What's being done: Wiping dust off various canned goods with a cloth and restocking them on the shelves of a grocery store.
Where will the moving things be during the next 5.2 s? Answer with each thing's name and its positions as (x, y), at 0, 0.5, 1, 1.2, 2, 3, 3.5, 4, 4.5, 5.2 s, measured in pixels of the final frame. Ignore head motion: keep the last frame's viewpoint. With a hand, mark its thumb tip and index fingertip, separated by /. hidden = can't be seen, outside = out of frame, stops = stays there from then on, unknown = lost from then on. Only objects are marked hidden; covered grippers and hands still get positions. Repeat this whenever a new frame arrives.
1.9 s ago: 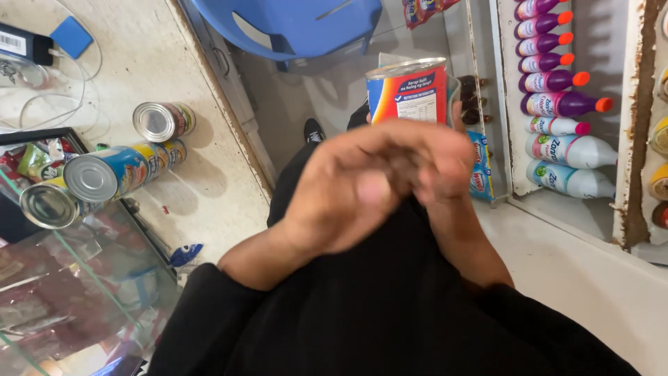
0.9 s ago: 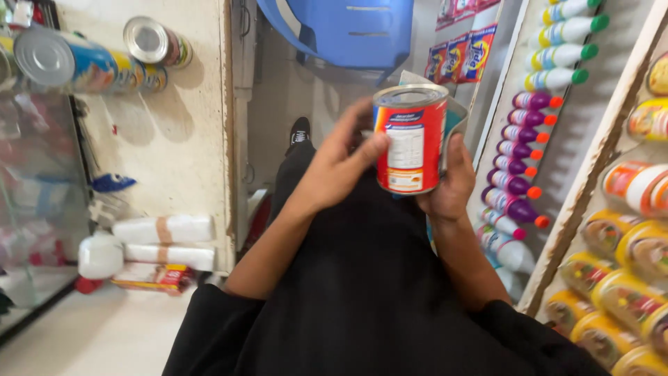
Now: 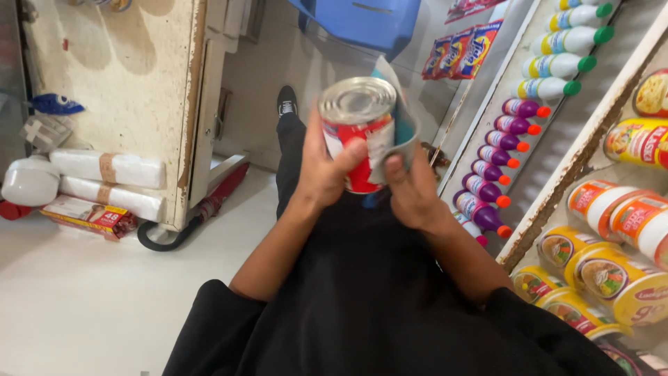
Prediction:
blue and red Angel milk can: (359, 134) (347, 108) (288, 47) (274, 22) (297, 54) (411, 99) (434, 161) (437, 120) (449, 112) (435, 117)
teal and grey cloth: (400, 127) (372, 108) (312, 20) (235, 42) (327, 45) (427, 135) (472, 176) (465, 152) (454, 159) (457, 158)
left hand: (373, 142)/(350, 96) (323, 79)/(347, 71) (265, 16)/(297, 18) outside/(266, 5) (305, 52)/(315, 30) (426, 101)/(423, 91) (442, 185)/(453, 135) (454, 130)/(444, 107) (474, 115)/(458, 101) (453, 131)/(452, 101)
right hand: (385, 164)/(386, 117) (354, 148)/(381, 76) (302, 39)/outside (231, 86)/(253, 21) (310, 56)/(354, 13) (398, 139)/(454, 116) (469, 194)/(437, 165) (453, 166)/(439, 142) (442, 170)/(411, 166) (435, 163)/(421, 141)

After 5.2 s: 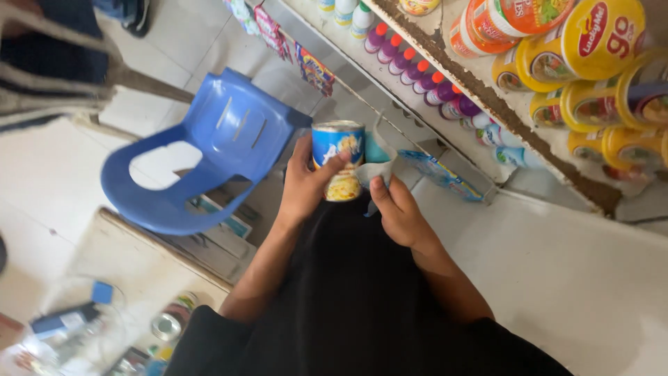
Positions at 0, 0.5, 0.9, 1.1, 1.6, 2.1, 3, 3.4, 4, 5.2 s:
blue and red Angel milk can: (338, 160) (347, 158) (336, 155) (335, 150) (354, 161) (370, 177) (332, 191) (309, 240) (240, 309) (300, 331)
teal and grey cloth: (378, 157) (395, 141) (381, 162) (365, 177) (385, 190) (414, 166) (370, 196) (351, 218) (280, 285) (310, 345)
left hand: (353, 155)/(332, 137) (360, 167)/(348, 129) (344, 169)/(338, 127) (349, 155)/(343, 126) (367, 176)/(364, 124) (364, 167)/(361, 127) (314, 183)/(328, 185) (309, 246)/(292, 217) (230, 319)/(223, 280) (287, 339)/(265, 304)
right hand: (374, 179)/(353, 179) (381, 168)/(361, 150) (355, 182)/(333, 174) (336, 205)/(348, 190) (351, 215)/(361, 183) (401, 210)/(390, 199) (371, 238)/(358, 222) (356, 253)/(338, 242) (291, 333)/(278, 321) (318, 371)/(330, 373)

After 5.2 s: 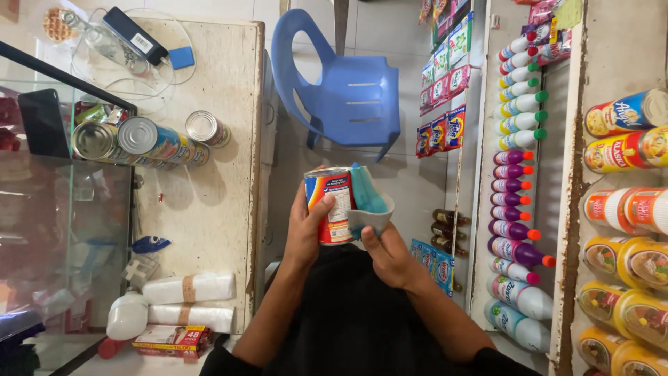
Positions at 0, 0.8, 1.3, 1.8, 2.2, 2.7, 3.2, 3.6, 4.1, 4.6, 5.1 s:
blue and red Angel milk can: (331, 206) (363, 226) (369, 227) (367, 220) (371, 226) (362, 228) (351, 219) (331, 194) (319, 152) (333, 131) (342, 134)
teal and grey cloth: (369, 203) (404, 222) (409, 220) (405, 226) (410, 233) (400, 232) (389, 217) (366, 188) (362, 169) (371, 155) (381, 158)
left hand: (331, 195)/(324, 169) (371, 220)/(359, 192) (375, 222)/(362, 188) (383, 215)/(359, 180) (384, 230)/(356, 176) (366, 228)/(340, 185) (362, 219)/(334, 176) (345, 190)/(328, 154) (322, 145)/(320, 108) (339, 124)/(341, 97) (349, 141)/(344, 100)
right hand: (361, 220)/(349, 238) (403, 240)/(381, 251) (403, 242)/(374, 241) (400, 254)/(380, 243) (395, 262)/(375, 248) (391, 266)/(371, 247) (373, 251)/(355, 228) (357, 217)/(343, 195) (339, 194)/(335, 181) (340, 173)/(343, 166) (366, 168)/(352, 154)

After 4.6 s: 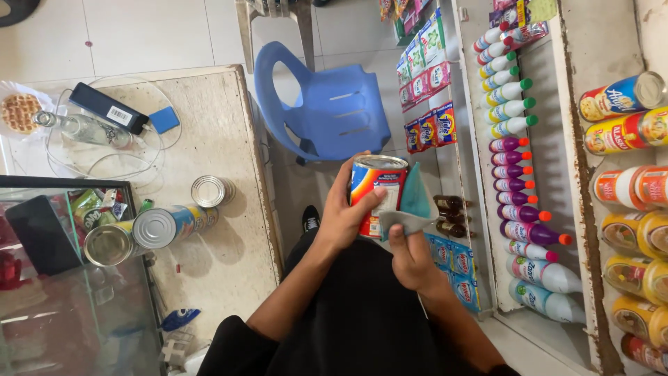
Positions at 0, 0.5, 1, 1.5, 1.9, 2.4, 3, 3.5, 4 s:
blue and red Angel milk can: (377, 196) (389, 199) (460, 201) (507, 210) (521, 186) (535, 161) (555, 134) (630, 87) (626, 77)
teal and grey cloth: (413, 204) (422, 203) (489, 210) (530, 232) (562, 225) (512, 200) (507, 180) (450, 161) (456, 151)
left hand: (388, 193)/(372, 154) (403, 209)/(377, 158) (492, 212)/(447, 176) (534, 198)/(501, 195) (537, 175)/(517, 180) (541, 167)/(537, 134) (547, 156)/(555, 112) (595, 116)/(652, 61) (588, 111)/(655, 49)
right hand: (388, 230)/(384, 219) (412, 219)/(387, 201) (481, 218)/(459, 235) (523, 247)/(511, 229) (555, 234)/(530, 246) (507, 205)/(480, 204) (508, 192)/(501, 173) (458, 168)/(435, 157) (468, 157)/(442, 154)

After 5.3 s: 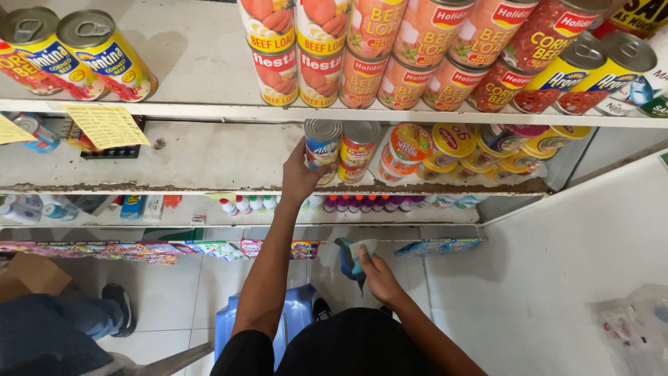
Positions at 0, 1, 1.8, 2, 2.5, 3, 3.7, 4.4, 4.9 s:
teal and grey cloth: (356, 257) (352, 257) (351, 259) (351, 259) (352, 262) (360, 258) (371, 253) (383, 237) (382, 240)
left hand: (341, 168)/(309, 136) (339, 165)/(306, 135) (338, 169)/(306, 135) (339, 170)/(309, 134) (336, 169)/(309, 135) (336, 171)/(307, 140) (332, 183)/(292, 154) (376, 254)/(340, 231) (384, 267)/(350, 269)
right hand: (366, 249)/(357, 271) (362, 244)/(355, 270) (360, 248)/(352, 270) (360, 249)/(353, 272) (361, 250)/(356, 274) (367, 246)/(363, 269) (379, 245)/(371, 263) (390, 228)/(395, 248) (380, 237)/(404, 248)

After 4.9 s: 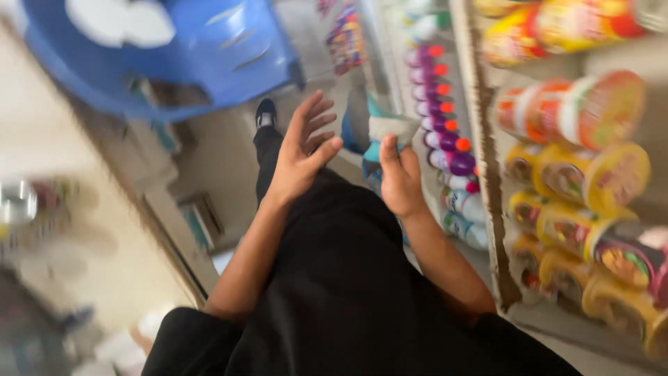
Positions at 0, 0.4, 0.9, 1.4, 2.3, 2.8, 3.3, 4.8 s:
teal and grey cloth: (378, 134) (277, 128) (118, 155) (83, 158) (81, 151) (213, 141) (202, 128) (101, 133)
stack of small maroon and green cans: (31, 201) (31, 201) (31, 201) (31, 201) (41, 186) (52, 152) (144, 120) (23, 119)
left hand: (342, 143)/(320, 97) (254, 147)/(217, 116) (45, 197)/outside (33, 176)/outside (36, 197)/outside outside (112, 116)/(52, 50) (3, 151)/outside
right hand: (382, 130)/(377, 164) (284, 122)/(286, 160) (116, 149)/(153, 175) (78, 149)/(116, 179) (83, 161)/(109, 186) (197, 182)/(201, 145) (230, 188)/(213, 117) (99, 175)/(118, 115)

